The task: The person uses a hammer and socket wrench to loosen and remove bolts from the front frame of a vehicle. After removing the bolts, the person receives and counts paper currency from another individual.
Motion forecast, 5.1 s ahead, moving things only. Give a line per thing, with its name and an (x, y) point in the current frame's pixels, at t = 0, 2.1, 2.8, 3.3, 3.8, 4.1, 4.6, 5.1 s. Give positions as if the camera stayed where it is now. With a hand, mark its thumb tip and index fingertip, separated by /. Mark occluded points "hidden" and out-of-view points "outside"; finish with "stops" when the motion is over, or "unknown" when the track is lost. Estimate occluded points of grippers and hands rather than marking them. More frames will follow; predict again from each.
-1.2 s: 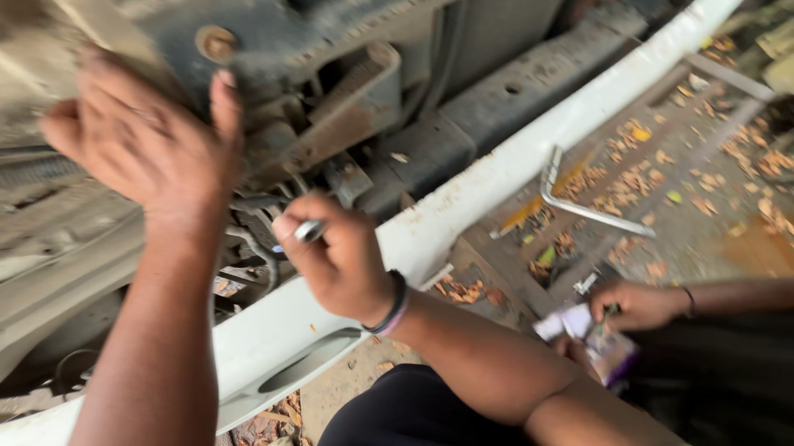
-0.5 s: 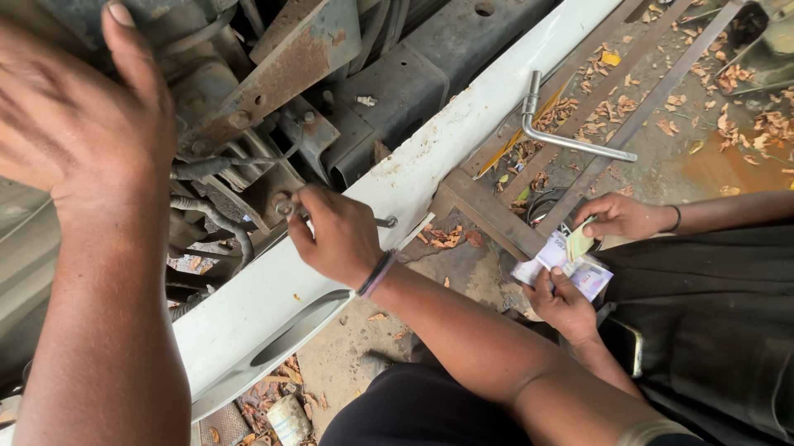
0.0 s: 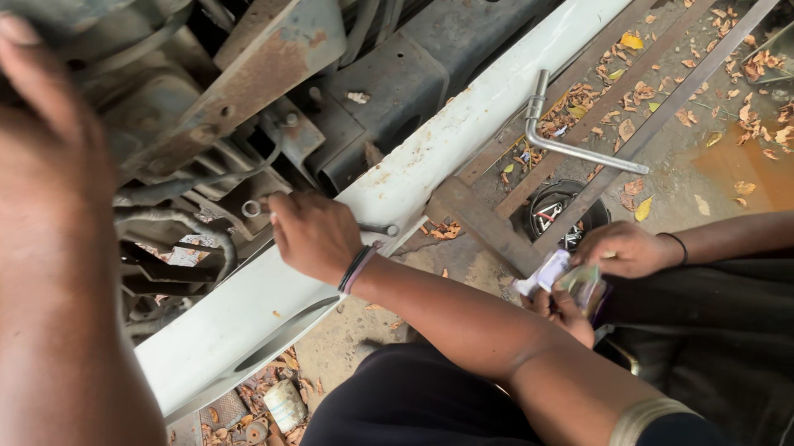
steel ring spanner: (320, 219) (323, 220) (324, 227) (321, 227) (320, 226) (316, 227) (228, 128) outside
left hand: (55, 87)/(25, 88) (63, 169)/outside (345, 359)/(331, 344) (353, 372)/(348, 361) (358, 391)/(358, 383) (358, 343)/(359, 335) (66, 250)/(36, 238) outside
right hand: (277, 217)/(276, 208) (278, 227)/(280, 215) (281, 236)/(283, 226) (278, 236)/(275, 223) (276, 234)/(278, 224) (271, 236)/(276, 230) (199, 73)/(211, 99) outside

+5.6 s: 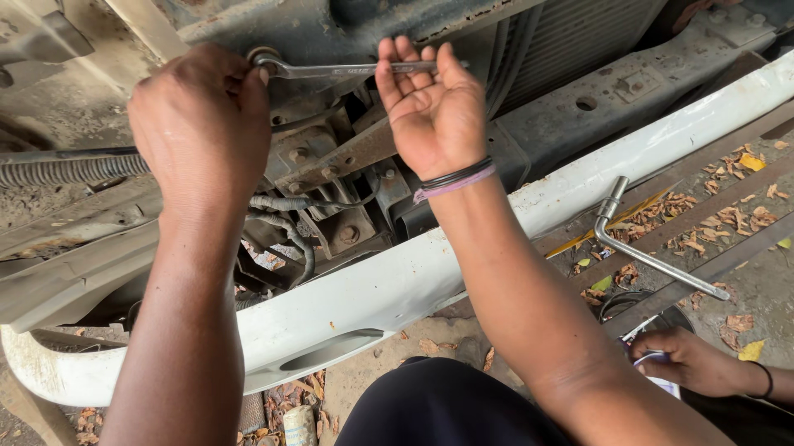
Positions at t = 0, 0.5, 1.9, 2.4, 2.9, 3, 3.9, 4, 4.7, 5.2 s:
steel ring spanner: (360, 69) (297, 22) (250, 158) (354, 298) (445, 307) (446, 303) (467, 305) (466, 303) (631, 357) (660, 397)
bunch of green and purple banknotes: hidden hidden (739, 402) (739, 402) (739, 402) (739, 402) (739, 402) (739, 402) (739, 402) (647, 406)
left hand: (247, 67)/(244, 76) (248, 86)/(243, 82) (187, 260)/(189, 233) (278, 270)/(281, 264) (402, 334)/(400, 331) (399, 333)/(401, 329) (384, 367)/(385, 357) (383, 367)/(384, 358) (437, 353)/(441, 341) (443, 358)/(445, 347)
right hand: (453, 32)/(431, 43) outside (184, 256)/(201, 242) (321, 329)/(336, 323) (431, 312)/(425, 306) (427, 326)/(422, 300) (463, 311)/(454, 321) (463, 310)/(462, 324) (622, 379)/(614, 365) (658, 416)/(668, 403)

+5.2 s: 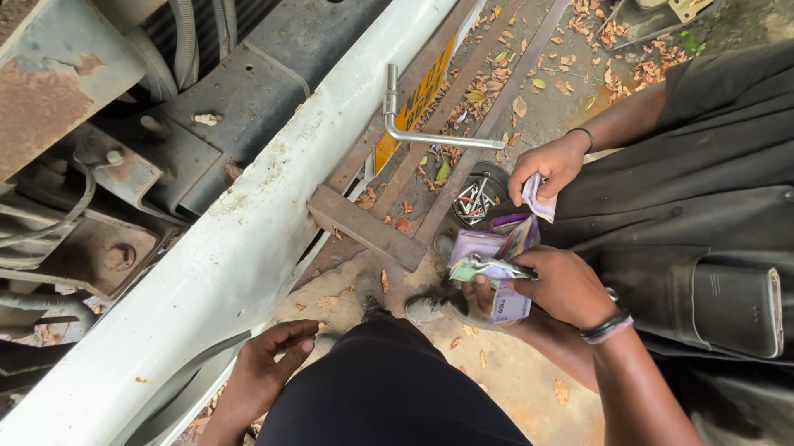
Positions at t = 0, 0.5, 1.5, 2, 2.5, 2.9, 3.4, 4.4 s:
steel ring spanner: (509, 268) (520, 255) (372, 279) (374, 273) (376, 268) (375, 269) (387, 264) (557, 199)
bunch of green and purple banknotes: (494, 285) (498, 273) (276, 320) (272, 338) (268, 342) (275, 335) (281, 328) (300, 314)
purple 100-rupee banknote: (509, 301) (519, 289) (357, 315) (357, 301) (357, 301) (356, 304) (366, 300) (541, 226)
left hand: (311, 342)/(314, 328) (303, 349)/(307, 333) (295, 322)/(301, 309) (286, 336)/(295, 320) (280, 336)/(290, 319) (289, 330)/(300, 317) (290, 326)/(302, 318) (295, 316)/(309, 310)
right hand: (512, 285)/(516, 269) (514, 274)/(520, 269) (351, 311)/(346, 308) (355, 294)/(348, 284) (356, 291)/(354, 281) (355, 296)/(351, 285) (369, 290)/(365, 281) (556, 219)/(562, 214)

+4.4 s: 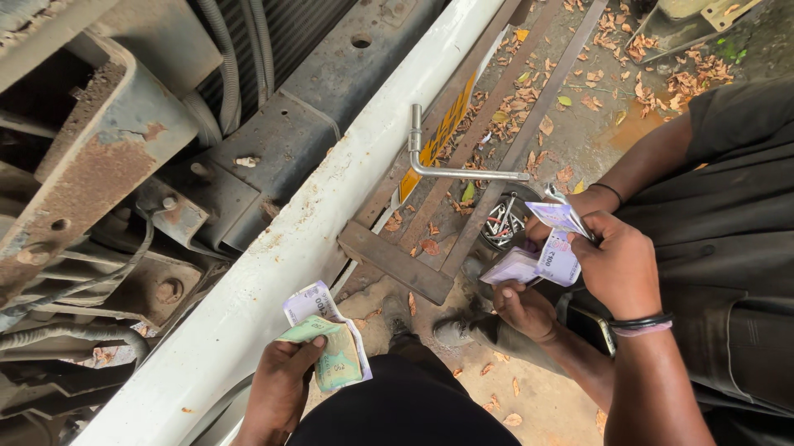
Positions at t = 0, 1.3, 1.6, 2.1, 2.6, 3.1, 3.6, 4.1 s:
steel ring spanner: (573, 216) (591, 200) (585, 201) (598, 199) (581, 197) (592, 191) (600, 206) (495, 233)
bunch of green and purple banknotes: (328, 339) (326, 342) (326, 343) (322, 346) (322, 349) (313, 344) (301, 364) (313, 352)
purple 100-rupee banknote: (558, 243) (545, 237) (553, 232) (571, 217) (552, 223) (562, 212) (555, 226) (459, 274)
left hand: (321, 339)/(334, 333) (319, 340)/(328, 328) (320, 342)/(328, 329) (318, 345)/(329, 335) (317, 348)/(327, 339) (311, 348)/(320, 337) (295, 364)/(305, 346) (303, 349)/(315, 339)
right hand: (573, 236)/(579, 231) (579, 221)/(570, 220) (576, 223)/(577, 214) (589, 218)/(590, 211) (570, 216)/(570, 211) (584, 207)/(585, 205) (580, 221)/(582, 219) (478, 263)/(476, 243)

